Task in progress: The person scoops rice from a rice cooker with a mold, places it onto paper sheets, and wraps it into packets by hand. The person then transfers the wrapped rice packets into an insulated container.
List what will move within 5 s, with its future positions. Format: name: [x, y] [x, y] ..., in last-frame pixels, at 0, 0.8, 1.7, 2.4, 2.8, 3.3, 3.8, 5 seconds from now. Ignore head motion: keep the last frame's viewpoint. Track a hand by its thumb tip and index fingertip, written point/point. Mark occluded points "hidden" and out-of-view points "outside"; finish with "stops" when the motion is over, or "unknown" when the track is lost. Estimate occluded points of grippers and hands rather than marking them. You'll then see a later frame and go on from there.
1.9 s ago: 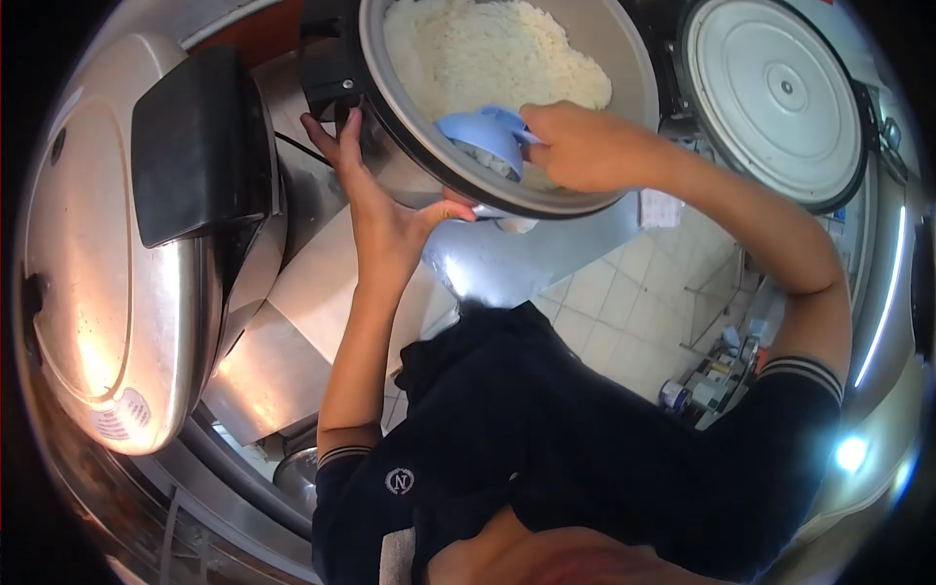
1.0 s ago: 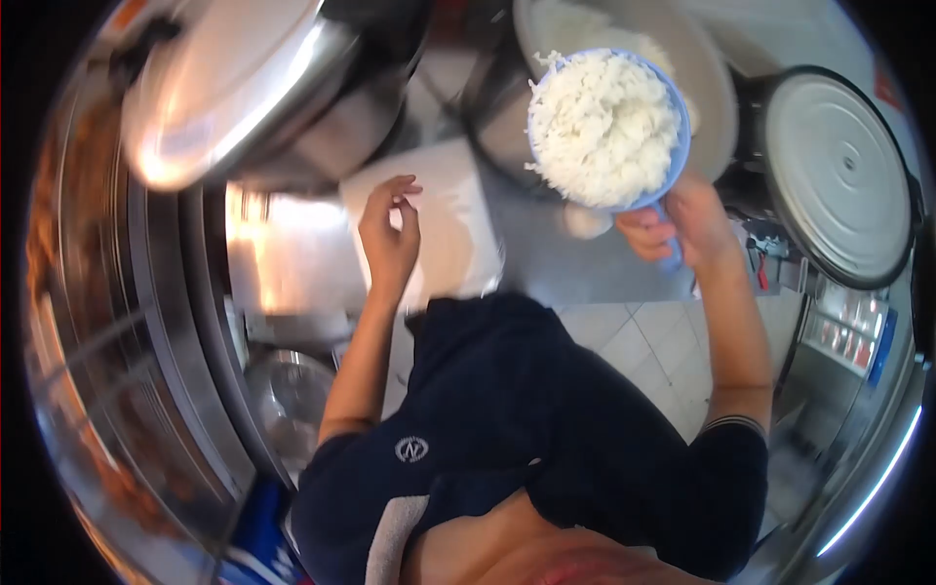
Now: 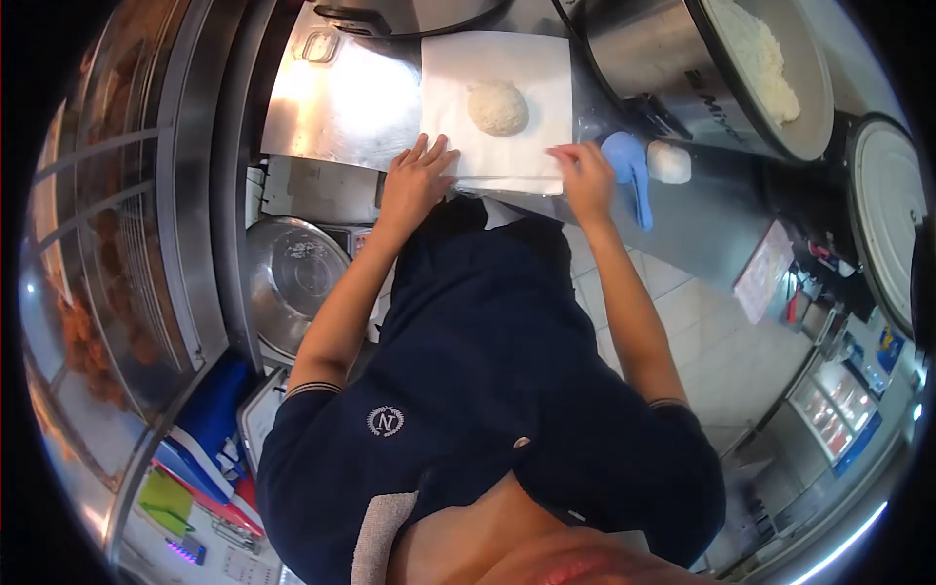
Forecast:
blue plastic rice scoop mold: [627, 164] [627, 164] [627, 164] [627, 164] [627, 164] [627, 164] [627, 164] outside
rice portion with white paper wrapper: [497, 108] [505, 123] [504, 117] [507, 121] [504, 114] [564, 122] [677, 207] [670, 201]
left hand: [450, 181]/[456, 152] [471, 148]/[471, 141] [454, 73]/[446, 68] [489, 152]/[496, 140] [467, 118]/[466, 102] [549, 139]/[538, 130] [607, 173]/[619, 157] [689, 49]/outside
right hand: [547, 163]/[558, 152] [539, 151]/[541, 150] [489, 170]/[489, 133] [537, 151]/[544, 127] [543, 107]/[539, 99] [577, 123]/[562, 119] [673, 216]/[702, 201] [732, 20]/outside

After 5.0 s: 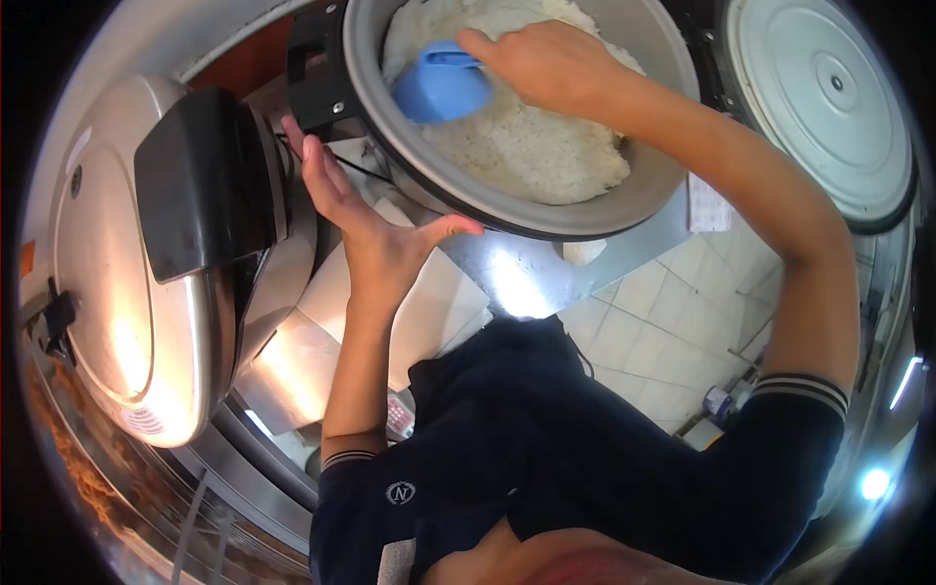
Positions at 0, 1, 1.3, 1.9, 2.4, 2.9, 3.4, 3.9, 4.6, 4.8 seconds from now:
blue plastic rice scoop mold: [443, 85] [537, 145] [532, 61] [396, 309] [495, 253] [504, 254] stops
rice portion with white paper wrapper: hidden [523, 156] [512, 67] [423, 256] [398, 321] stops
left hand: [485, 226]/[303, 130] [477, 238]/[307, 138] [473, 228]/[322, 188] [355, 396]/[363, 392] [422, 373]/[401, 354] [419, 370]/[399, 351] [421, 368]/[402, 355] [423, 364]/[406, 354] [385, 350]/[381, 344] [379, 346]/[378, 341]
right hand: [506, 62]/[474, 39] [577, 149]/[554, 130] [584, 71]/[635, 116] [425, 320]/[400, 302] [513, 276]/[506, 257] [434, 342]/[433, 321] [433, 341]/[437, 330] [432, 334]/[436, 327] [462, 315]/[462, 307] [430, 363]/[413, 340]

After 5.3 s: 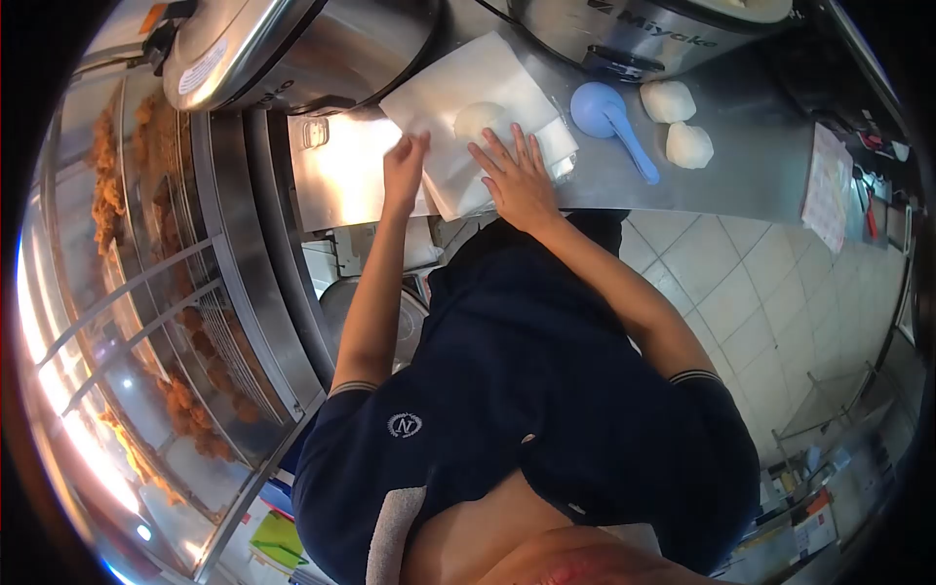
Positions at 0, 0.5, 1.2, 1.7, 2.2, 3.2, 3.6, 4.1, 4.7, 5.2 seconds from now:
blue plastic rice scoop mold: [604, 116] [604, 116] [604, 116] [604, 116] [604, 116] [604, 116] [591, 113] outside outside outside
rice portion with white paper wrapper: [481, 126] [495, 123] [496, 129] [486, 125] [484, 123] [689, 190] stops
left hand: [427, 137]/[428, 146] [471, 121]/[466, 103] [476, 148]/[478, 139] [465, 158]/[455, 142] [464, 137]/[461, 133] [594, 175]/[611, 152] [541, 122]/[551, 112] outside outside outside
right hand: [487, 179]/[471, 146] [488, 178]/[474, 144] [511, 165]/[503, 138] [526, 125]/[516, 116] [504, 120]/[507, 118] [679, 201]/[700, 174] [608, 153]/[621, 125] unknown

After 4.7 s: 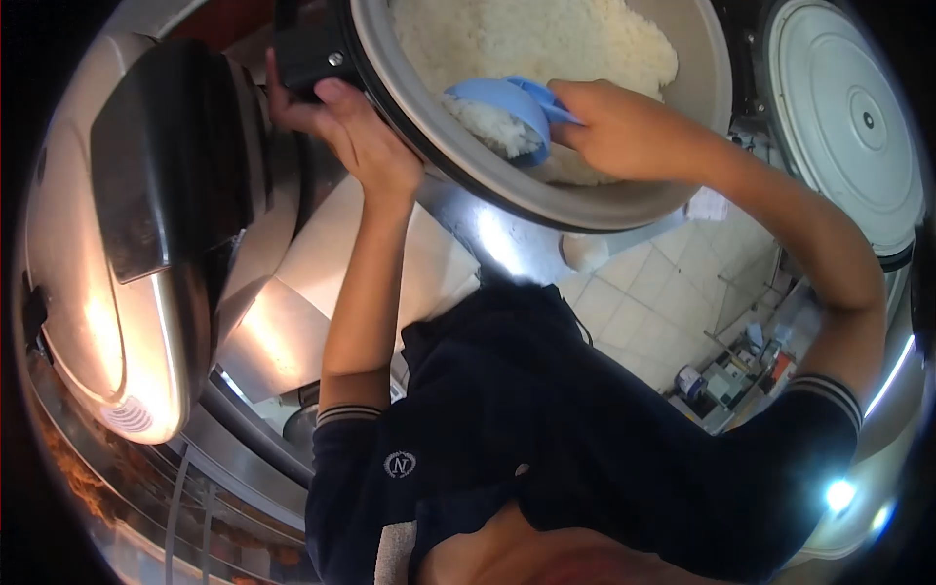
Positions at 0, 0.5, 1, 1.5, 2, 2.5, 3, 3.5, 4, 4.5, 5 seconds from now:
blue plastic rice scoop mold: [500, 117] [528, 37] [503, 42] [518, 116] [510, 124] [577, 49] [374, 276] [353, 301] [353, 301] [372, 284] [492, 252]
rice portion with white paper wrapper: hidden hidden hidden [507, 129] [500, 136] [568, 36] hidden hidden hidden hidden [368, 290]
left hand: [328, 73]/[278, 51] [329, 96]/[275, 60] [332, 83]/[273, 56] [327, 88]/[278, 53] [339, 97]/[274, 67] [326, 103]/[290, 56] [325, 361]/[330, 356] [315, 326]/[311, 324] [314, 331]/[308, 330] [313, 329]/[311, 323] [379, 349]/[377, 347]
right hand: [556, 127]/[560, 117] [582, 44]/[591, 35] [549, 61]/[563, 58] [578, 122]/[576, 120] [573, 142]/[584, 142] [650, 100]/[658, 167] [403, 281]/[391, 251] [256, 366]/[229, 353] [230, 388]/[226, 383] [420, 291]/[413, 277] [518, 263]/[524, 251]

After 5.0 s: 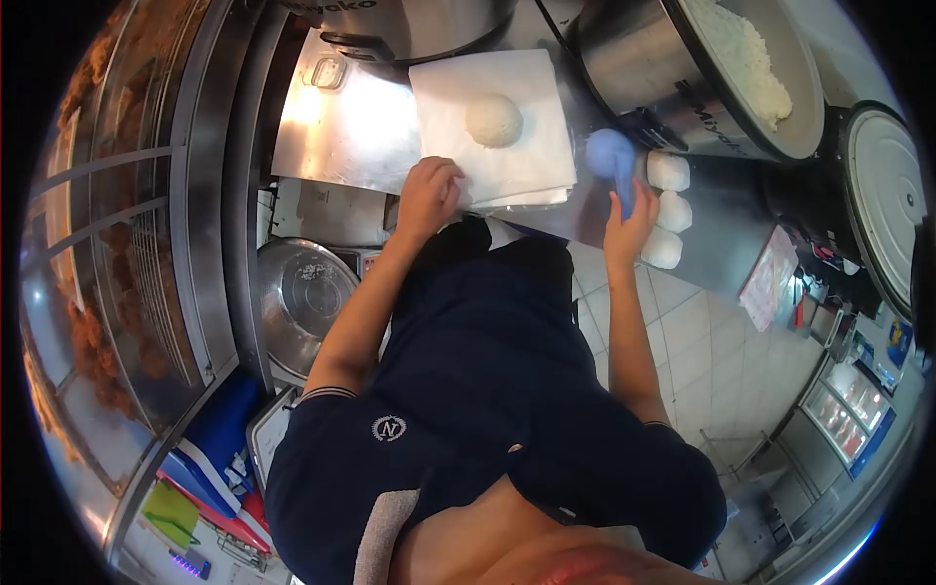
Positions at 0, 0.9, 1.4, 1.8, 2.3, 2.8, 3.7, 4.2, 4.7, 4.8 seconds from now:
rice portion with white paper wrapper: [493, 120] [505, 139] [508, 124] [506, 119] [498, 125] [506, 120] [511, 122] [504, 126] [635, 192] [686, 204]
left hand: [451, 184]/[454, 175] [453, 141]/[452, 143] [442, 134]/[443, 148] [448, 120]/[448, 143] [441, 121]/[439, 135] [454, 79]/[447, 79] [484, 143]/[492, 132] [477, 131]/[473, 129] [613, 194]/[601, 185] [637, 210]/[622, 198]
right hand: [622, 190]/[634, 181] [572, 143]/[577, 131] [574, 161]/[571, 148] [575, 145]/[567, 110] [507, 164]/[512, 124] [515, 164]/[500, 127] [548, 141]/[543, 128] [531, 126]/[530, 126] [651, 198]/[642, 175] [682, 218]/[695, 192]

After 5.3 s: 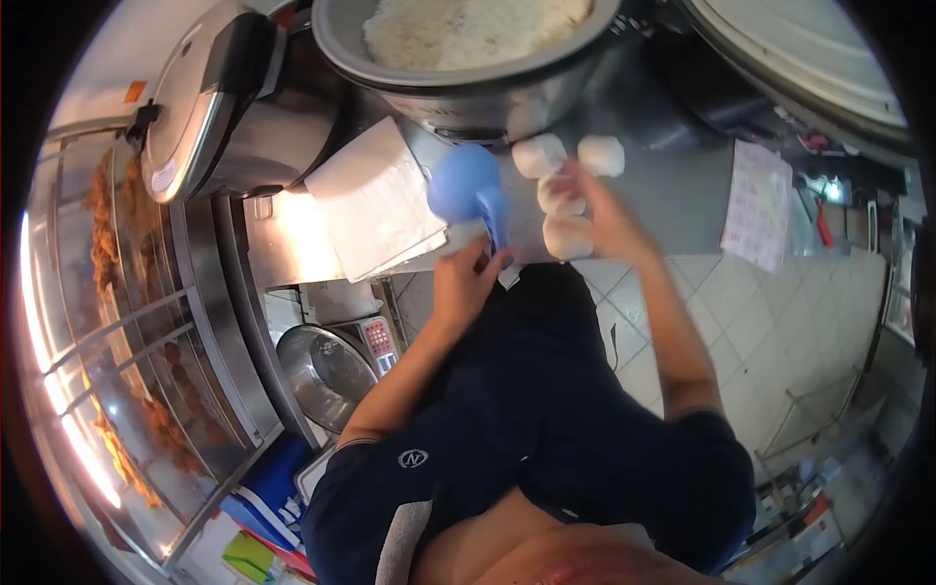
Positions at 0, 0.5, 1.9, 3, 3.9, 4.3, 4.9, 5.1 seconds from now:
blue plastic rice scoop mold: [468, 187] outside [463, 48] [310, 107] [457, 180] [447, 185] stops
rice portion with white paper wrapper: hidden hidden hidden [318, 103] [361, 201] stops
left hand: [504, 255]/[493, 247] [353, 155]/[330, 127] [382, 98]/[298, 43] [320, 187]/[321, 173] [366, 278]/[344, 241] [365, 277]/[345, 243] [357, 251]/[344, 235] [347, 239]/[342, 234]
right hand: [553, 228]/[555, 166] outside [487, 34]/[496, 27] [327, 107]/[325, 140] [471, 197]/[472, 173] [379, 241]/[384, 232] [371, 226]/[378, 224] [368, 227]/[373, 222]

